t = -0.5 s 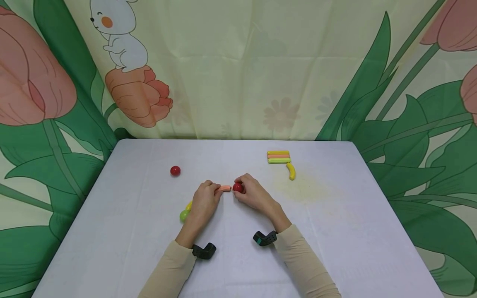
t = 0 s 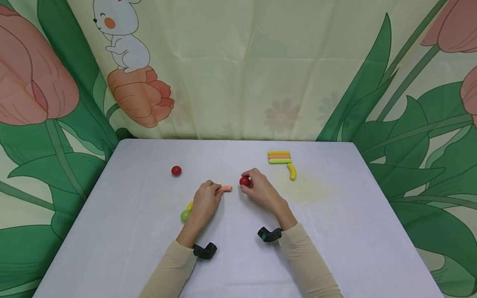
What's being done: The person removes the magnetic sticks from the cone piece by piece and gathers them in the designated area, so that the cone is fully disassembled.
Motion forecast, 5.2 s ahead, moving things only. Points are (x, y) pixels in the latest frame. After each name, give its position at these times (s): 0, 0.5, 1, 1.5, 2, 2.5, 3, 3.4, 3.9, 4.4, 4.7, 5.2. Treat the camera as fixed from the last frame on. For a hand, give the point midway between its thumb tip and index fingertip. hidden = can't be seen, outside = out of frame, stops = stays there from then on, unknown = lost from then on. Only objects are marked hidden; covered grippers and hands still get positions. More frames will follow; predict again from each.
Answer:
red magnetic ball: (244, 181) (254, 175) (271, 166) (289, 160) (302, 157) (305, 161) stops
right hand: (244, 182) (253, 175) (270, 166) (289, 159) (302, 155) (307, 159) stops

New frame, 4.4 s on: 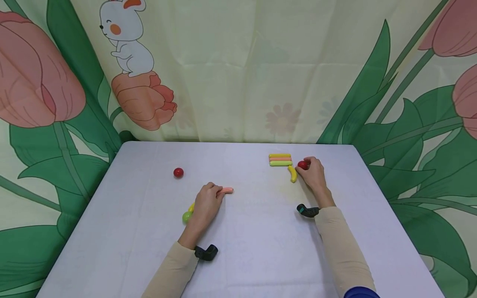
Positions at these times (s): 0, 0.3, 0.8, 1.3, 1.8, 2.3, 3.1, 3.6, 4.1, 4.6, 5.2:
pink curved magnetic stick: (226, 190) (226, 190) (226, 191) (226, 191) (226, 191) (226, 191) (225, 191) (224, 192) (229, 192) (232, 192) (235, 194)
yellow curved magnetic stick: (192, 207) (192, 207) (192, 207) (192, 207) (192, 207) (192, 207) hidden hidden hidden hidden (217, 202)
green magnetic ball: (186, 217) (186, 217) (186, 217) (186, 217) (186, 217) (186, 217) (186, 217) (192, 219) (197, 222) (202, 225) (207, 225)
left hand: (225, 192) (225, 192) (225, 192) (225, 192) (225, 192) (225, 192) (222, 197) (216, 203) (221, 202) (225, 201) (229, 201)
right hand: (304, 164) (304, 163) (304, 164) (305, 164) (306, 163) (301, 158) (283, 163) (277, 166) (264, 172) (251, 180) (239, 189)

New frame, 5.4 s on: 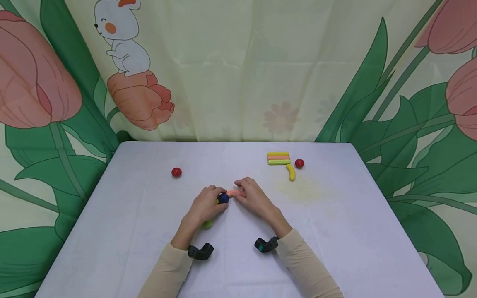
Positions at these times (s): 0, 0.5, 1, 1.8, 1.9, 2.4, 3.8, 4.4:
pink curved magnetic stick: (235, 193) (235, 193) (236, 193) (238, 189) (239, 188) (245, 184) (264, 173) (266, 172)
right hand: (236, 190) (236, 195) (237, 194) (240, 191) (240, 190) (246, 185) (266, 174) (269, 173)

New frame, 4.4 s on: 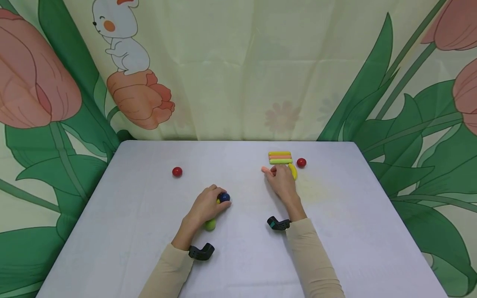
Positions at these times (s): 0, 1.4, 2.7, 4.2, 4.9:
pink curved magnetic stick: (268, 171) (285, 169) hidden (287, 173) (287, 173)
left hand: (230, 199) (230, 199) (221, 202) stops
right hand: (271, 172) (289, 170) (273, 166) (226, 194) (226, 196)

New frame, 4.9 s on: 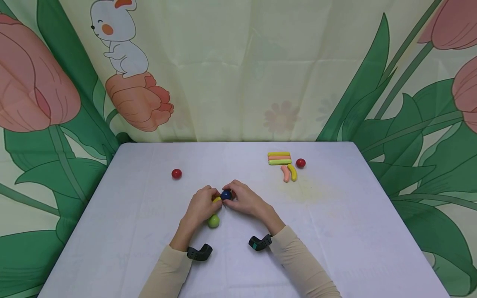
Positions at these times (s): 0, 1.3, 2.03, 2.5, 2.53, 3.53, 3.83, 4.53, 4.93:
blue magnetic ball: (227, 195) (232, 189) (236, 186) (240, 182) (241, 181) (257, 170) (264, 166) (284, 160) (295, 159)
right hand: (225, 197) (231, 191) (235, 188) (241, 183) (241, 183) (256, 170) (264, 166) (284, 160) (296, 158)

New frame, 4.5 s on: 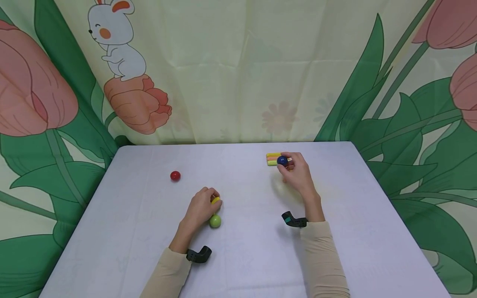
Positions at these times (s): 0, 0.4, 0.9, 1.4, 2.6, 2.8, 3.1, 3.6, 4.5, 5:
blue magnetic ball: (282, 161) (294, 159) (304, 161) (309, 164) (304, 171) stops
right hand: (283, 160) (295, 158) (306, 159) (312, 161) (307, 170) (307, 170) (307, 169) (308, 169) (308, 168) (306, 163)

